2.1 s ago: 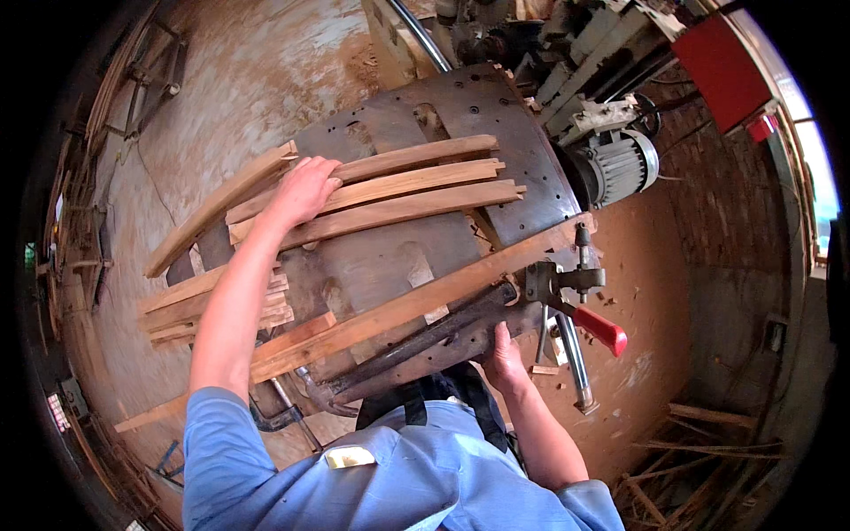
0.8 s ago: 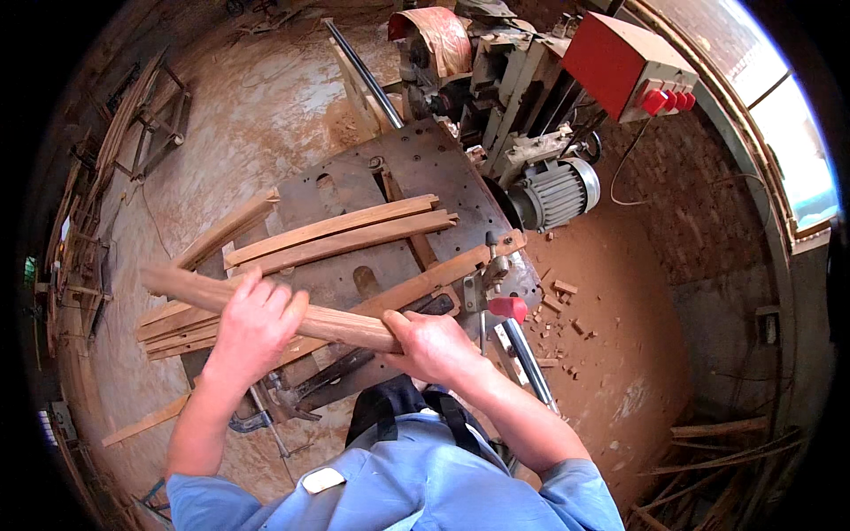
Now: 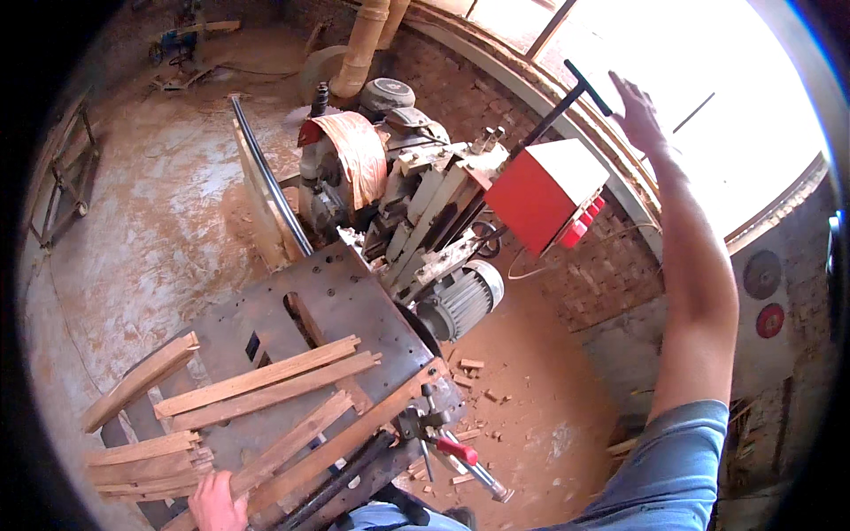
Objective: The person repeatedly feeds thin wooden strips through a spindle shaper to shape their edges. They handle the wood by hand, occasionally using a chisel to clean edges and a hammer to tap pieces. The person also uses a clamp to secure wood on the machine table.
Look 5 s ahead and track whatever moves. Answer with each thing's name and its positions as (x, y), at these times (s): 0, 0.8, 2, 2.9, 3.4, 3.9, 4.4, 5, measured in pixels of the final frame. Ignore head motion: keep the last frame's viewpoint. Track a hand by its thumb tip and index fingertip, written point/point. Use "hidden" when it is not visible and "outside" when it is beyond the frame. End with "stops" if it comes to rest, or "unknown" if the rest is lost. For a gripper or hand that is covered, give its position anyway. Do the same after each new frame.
curved brown wooden strip: (272, 455) (283, 452) (285, 424) (349, 422) (348, 415) (349, 402) (347, 393) (335, 401)
metal sliding machine table: (299, 392) (299, 392) (304, 398) (275, 422) (313, 402) (315, 395) (312, 392) (291, 393)
black T-shaped crank handle: (587, 88) (567, 80) hidden hidden hidden hidden hidden hidden
left hand: (245, 504)/(226, 479) (263, 488)/(243, 464) (294, 450)/(279, 430) (366, 424)/(353, 407) (353, 436)/(344, 411) (346, 448)/(344, 412) (341, 441)/(341, 407) (355, 403)/(339, 392)
right hand: (613, 110)/(610, 71) (553, 68)/(565, 70) (381, 446)/(363, 441) (403, 462)/(375, 465) (390, 464)/(372, 463) (382, 459)/(363, 455) (378, 451)/(359, 449) (375, 443)/(355, 441)

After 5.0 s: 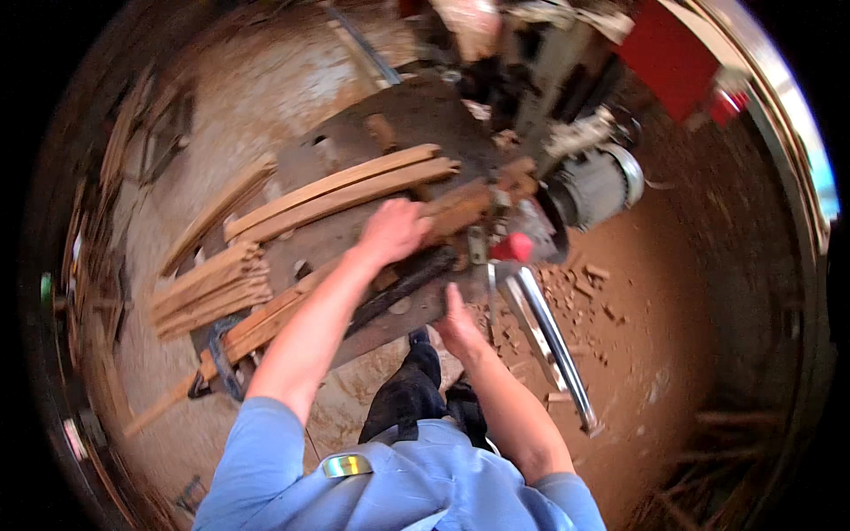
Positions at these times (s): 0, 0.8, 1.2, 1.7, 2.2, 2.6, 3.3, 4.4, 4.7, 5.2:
curved brown wooden strip: (412, 228) (266, 179) (235, 206) (276, 310) stops
pale curved wooden strip: (329, 185) (329, 185) (329, 185) (335, 188) (334, 183) (327, 181) (300, 261) (406, 353) (460, 342) (468, 339)
metal sliding machine table: (372, 226) (352, 243) (369, 237) (367, 234) (367, 234) (368, 232) (358, 241) (421, 313) (391, 328) (389, 331)
left hand: (427, 221)/(416, 214) (297, 183)/(292, 168) (258, 203)/(257, 187) (324, 199)/(324, 190) (330, 186)/(333, 176) (341, 182)/(343, 166) (262, 258)/(274, 257) (403, 369)/(389, 346) (490, 344)/(481, 323) (498, 336)/(487, 320)
right hand: (448, 285)/(430, 286) (469, 286)/(454, 281) (468, 290)/(451, 290) (463, 293)/(450, 293) (465, 292)/(449, 290) (464, 289)/(447, 287) (467, 290)/(447, 285) (493, 380)/(478, 373) (511, 383)/(486, 373) (518, 384)/(492, 374)

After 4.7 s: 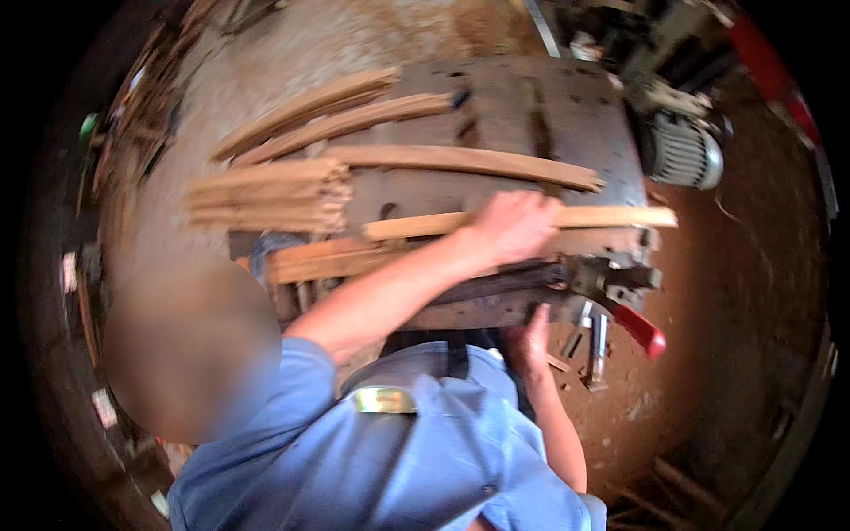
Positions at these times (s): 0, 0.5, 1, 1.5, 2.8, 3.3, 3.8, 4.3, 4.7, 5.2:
pale curved wooden strip: (521, 219) (528, 223) (533, 215) (538, 207) (534, 199) (551, 188) (384, 102) (289, 91) (320, 108) (329, 181)
long curved wooden strip: (462, 159) (462, 159) (462, 159) (462, 159) (462, 159) (462, 159) (462, 159) (462, 159) (462, 159) (458, 138)
metal sliding machine table: (445, 196) (440, 200) (478, 196) (491, 193) (487, 186) (485, 183) (461, 169) (453, 181) (452, 181) (468, 181)
left hand: (550, 233)/(547, 209) (560, 230)/(553, 211) (528, 240)/(539, 207) (507, 247)/(532, 202) (530, 206)/(531, 175) (562, 200)/(565, 175) (361, 119)/(373, 85) (276, 108)/(276, 82) (316, 124)/(317, 101) (449, 156)/(458, 124)
right hand: (545, 300)/(520, 285) (554, 301)/(527, 286) (534, 298)/(511, 291) (526, 289)/(508, 280) (529, 267)/(507, 255) (530, 270)/(514, 258) (535, 276)/(515, 263) (550, 286)/(533, 270) (548, 286)/(530, 270) (539, 282)/(520, 269)

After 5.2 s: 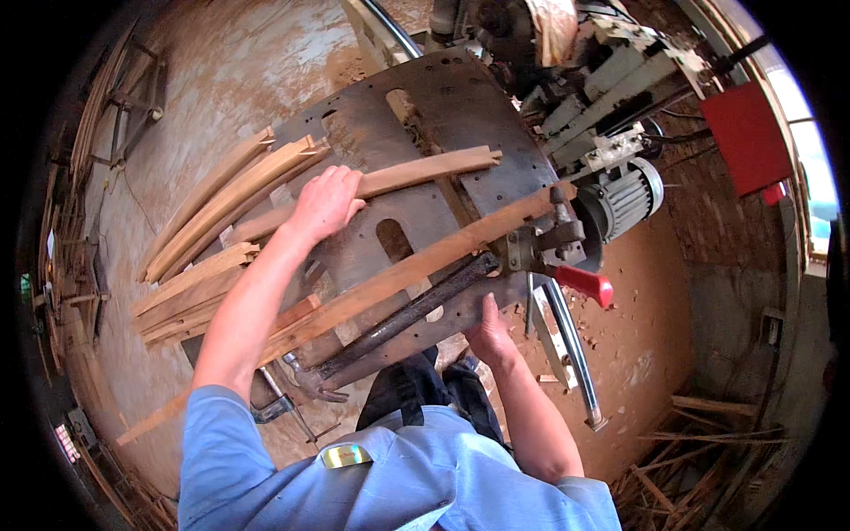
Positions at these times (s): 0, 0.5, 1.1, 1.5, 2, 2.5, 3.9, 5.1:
long curved wooden strip: (359, 186) (281, 159) (389, 334) (398, 380) (387, 390) (377, 347) (485, 310) (469, 274)
metal sliding machine table: (385, 223) (367, 229) (387, 297) (420, 303) (408, 296) (426, 296) (450, 298) (456, 300)
left hand: (357, 206)/(356, 172) (257, 142)/(259, 137) (337, 360)/(346, 350) (347, 400)/(353, 383) (366, 414)/(341, 412) (364, 399)/(355, 363) (496, 361)/(497, 321) (484, 344)/(488, 307)
right hand: (488, 292)/(467, 287) (489, 282)/(464, 275) (520, 339)/(495, 324) (522, 361)/(495, 358) (523, 363)/(494, 362) (515, 365)/(489, 360) (513, 380)/(496, 373) (506, 359)/(482, 352)

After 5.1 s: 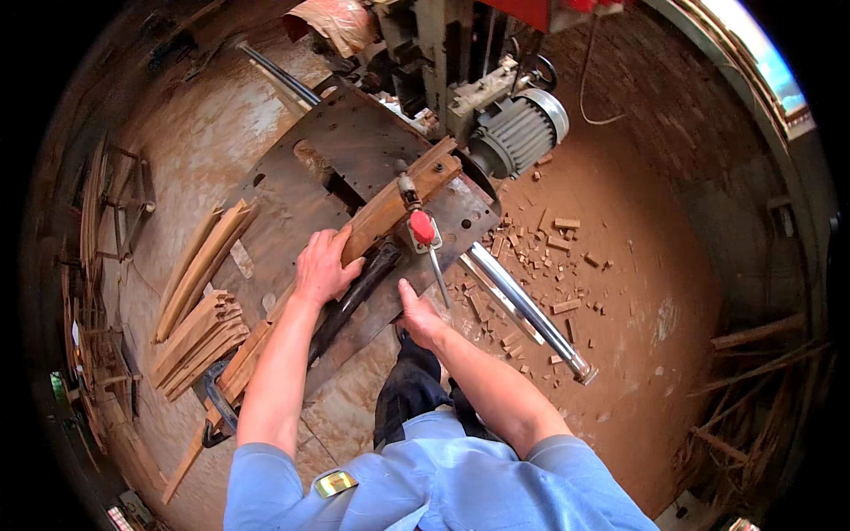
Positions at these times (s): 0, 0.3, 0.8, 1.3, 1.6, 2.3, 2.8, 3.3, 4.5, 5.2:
long curved wooden strip: (361, 223) (334, 251) (323, 207) (184, 276) (181, 281) (232, 316) stops
grooved wooden strip: (186, 329) (186, 329) (186, 329) (186, 329) (186, 329) (190, 337) (185, 338) (258, 346) (366, 343) (411, 309)
metal sliding machine table: (339, 239) (319, 240) (332, 249) (340, 255) (343, 258) (345, 254) (333, 248) (349, 277) (375, 303) (375, 303)
left hand: (358, 261)/(347, 226) (364, 225)/(353, 214) (351, 183)/(337, 184) (195, 277)/(186, 260) (187, 286)/(177, 272) (192, 356)/(181, 340) (166, 322)/(174, 316) (200, 366)/(209, 348) (335, 375)/(320, 348) (429, 304)/(416, 295)
right hand: (401, 278)/(388, 284) (408, 268)/(391, 273) (419, 262)/(404, 262) (423, 265)/(408, 268) (429, 262)/(412, 264) (427, 260)/(410, 259) (419, 262)/(400, 261) (448, 308)/(431, 309) (389, 326)/(378, 316) (482, 383)/(480, 381)

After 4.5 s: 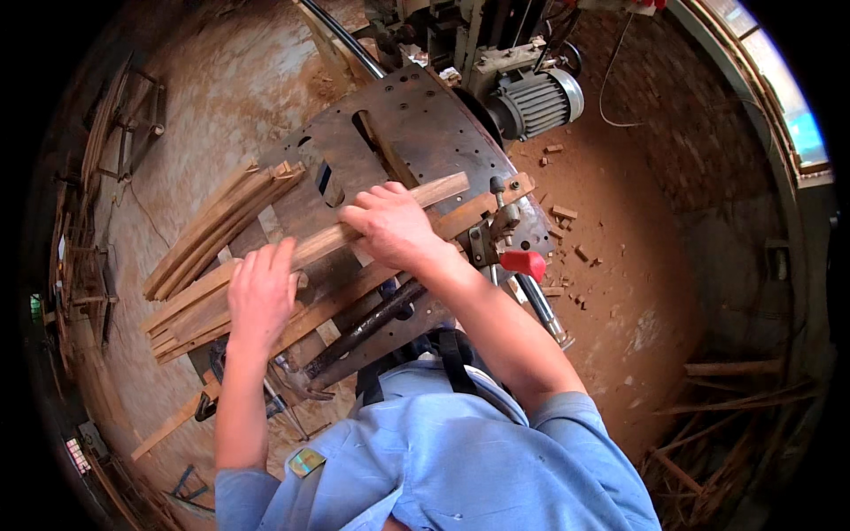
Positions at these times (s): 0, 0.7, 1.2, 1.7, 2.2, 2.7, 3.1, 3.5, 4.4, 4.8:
grooved wooden strip: (332, 238) (393, 228) (408, 208) (417, 199) (413, 197) (410, 193) (396, 190) (338, 256) (294, 302) (253, 269)
metal sliding machine table: (372, 232) (372, 232) (380, 228) (370, 221) (358, 202) (352, 186) (354, 187) (346, 189) (350, 220) (366, 243)
left hand: (293, 275)/(284, 238) (414, 229)/(402, 217) (394, 245)/(389, 210) (382, 261)/(385, 216) (376, 254)/(382, 210) (378, 239)/(371, 197) (376, 197)/(365, 192) (317, 314)/(322, 277) (280, 376)/(303, 353) (248, 315)/(236, 283)
right hand: (365, 235)/(354, 219) (452, 330)/(451, 329) (441, 290)/(430, 299) (426, 283)/(421, 286) (422, 270)/(414, 274) (420, 260)/(408, 270) (421, 260)/(408, 266) (427, 260)/(421, 261) (444, 281)/(433, 281) (457, 291)/(443, 296)

